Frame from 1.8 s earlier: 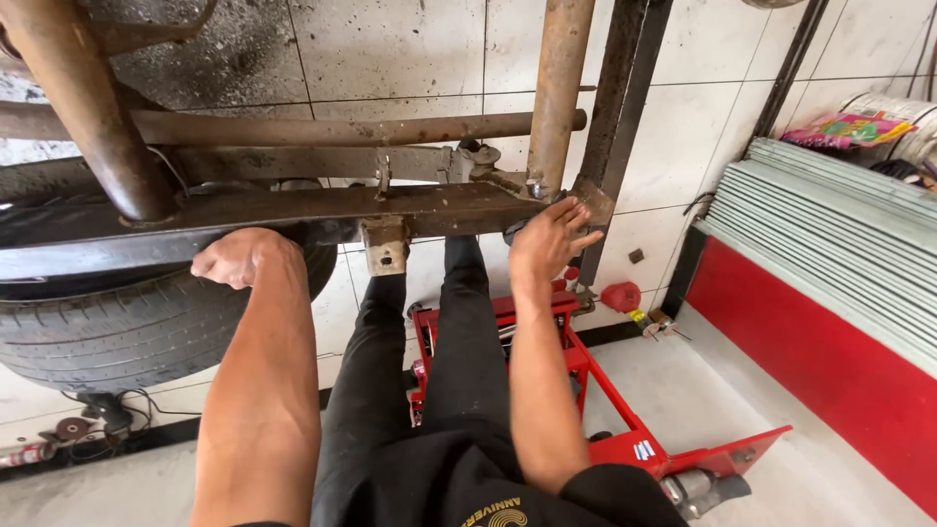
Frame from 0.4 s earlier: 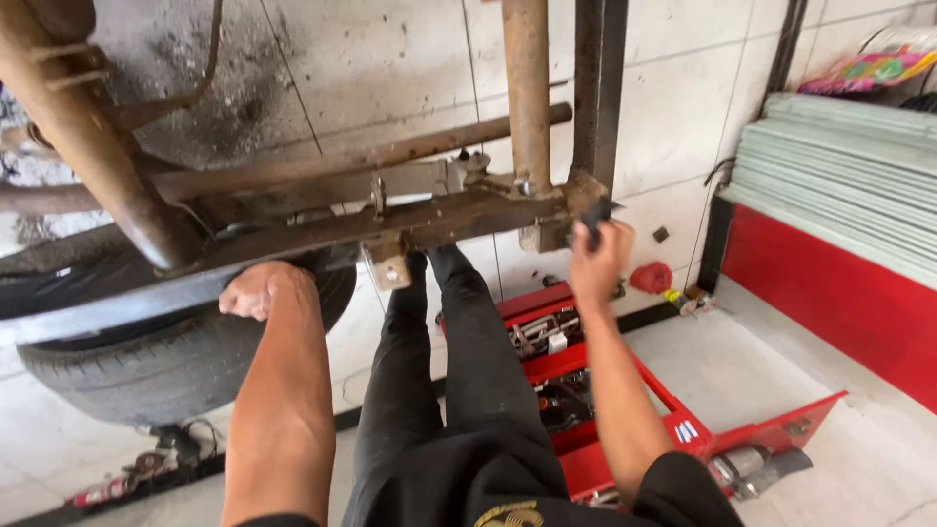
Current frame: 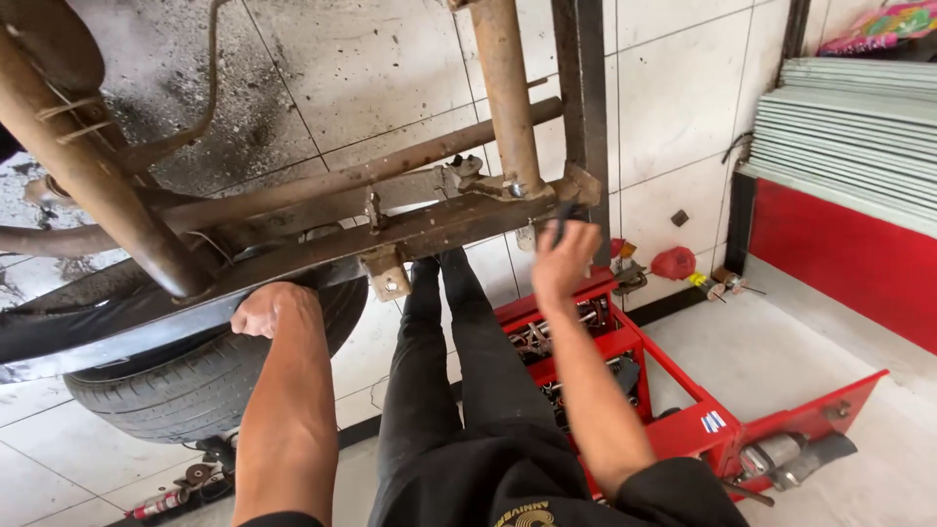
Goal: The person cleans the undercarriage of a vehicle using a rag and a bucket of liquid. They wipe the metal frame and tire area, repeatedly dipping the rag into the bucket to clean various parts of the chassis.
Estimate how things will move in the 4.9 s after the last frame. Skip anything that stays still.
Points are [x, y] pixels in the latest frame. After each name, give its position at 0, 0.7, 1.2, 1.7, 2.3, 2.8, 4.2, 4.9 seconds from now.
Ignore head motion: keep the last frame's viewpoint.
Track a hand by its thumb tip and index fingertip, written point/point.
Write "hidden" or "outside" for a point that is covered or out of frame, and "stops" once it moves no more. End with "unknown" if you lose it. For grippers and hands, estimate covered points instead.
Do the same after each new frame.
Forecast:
dark rag: [564, 221] [570, 227] [568, 194] [493, 230] [555, 207] [494, 205] [443, 225] [458, 295]
left hand: [238, 313]/[252, 307] [236, 314]/[247, 311] [246, 310]/[254, 308] [254, 311]/[260, 311] [278, 307]/[281, 309] [287, 308]/[291, 305] [278, 291]/[288, 288] [259, 281]/[269, 277]
right hand: [547, 247]/[551, 219] [558, 258]/[557, 230] [549, 221]/[542, 189] [493, 244]/[481, 212] [538, 235]/[519, 209] [497, 221]/[497, 202] [444, 266]/[429, 242] [484, 301]/[483, 273]

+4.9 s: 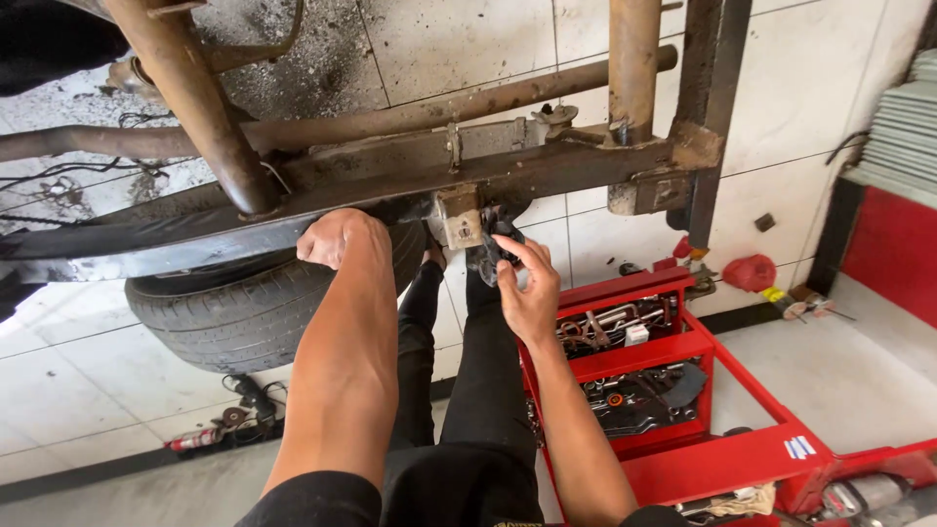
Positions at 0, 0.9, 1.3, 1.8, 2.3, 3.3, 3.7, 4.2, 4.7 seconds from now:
dark rag: [495, 246] [462, 203] [464, 203] [512, 281] [495, 243] [487, 250] [483, 268] [418, 225] [456, 306]
left hand: [289, 216]/[300, 216] [283, 205]/[295, 204] [289, 209]/[301, 207] [295, 207]/[308, 205] [276, 200]/[291, 198] [285, 182]/[304, 182] [289, 184]/[307, 183] [269, 215]/[289, 208] [303, 237]/[321, 224]
right hand: [525, 257]/[527, 222] [487, 237]/[496, 207] [460, 236]/[472, 207] [512, 295]/[526, 269] [498, 229]/[519, 204] [487, 250]/[498, 236] [483, 291]/[484, 265] [420, 269]/[391, 247] [465, 317]/[433, 307]

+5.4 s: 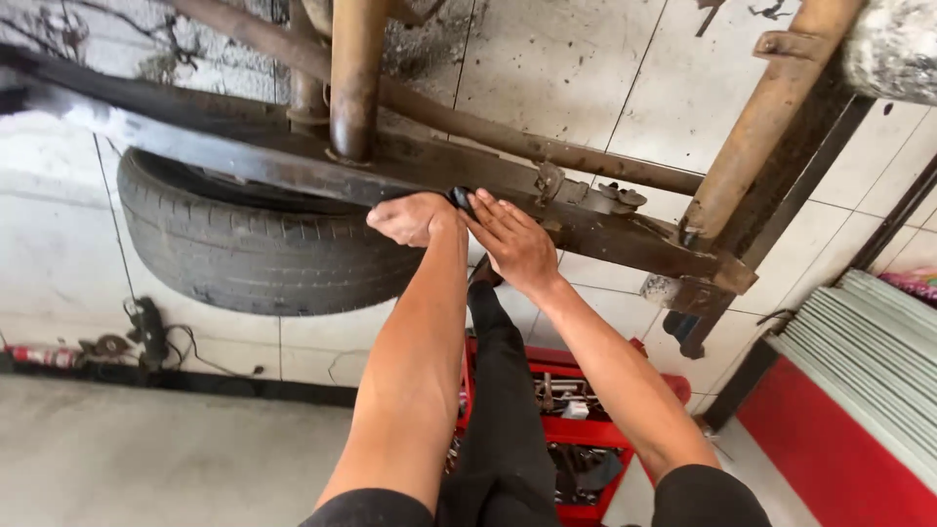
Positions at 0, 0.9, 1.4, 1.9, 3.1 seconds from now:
dark rag: [461, 201] [465, 189] [457, 169] [441, 161] [468, 173]
left hand: [368, 217]/[391, 205] [372, 183]/[381, 179] [376, 127]/[380, 143] [352, 112]/[328, 102] [425, 60]/[396, 50]
right hand: [492, 226]/[461, 207] [477, 214]/[470, 200] [459, 200]/[455, 177] [448, 200]/[449, 181] [465, 186]/[461, 182]

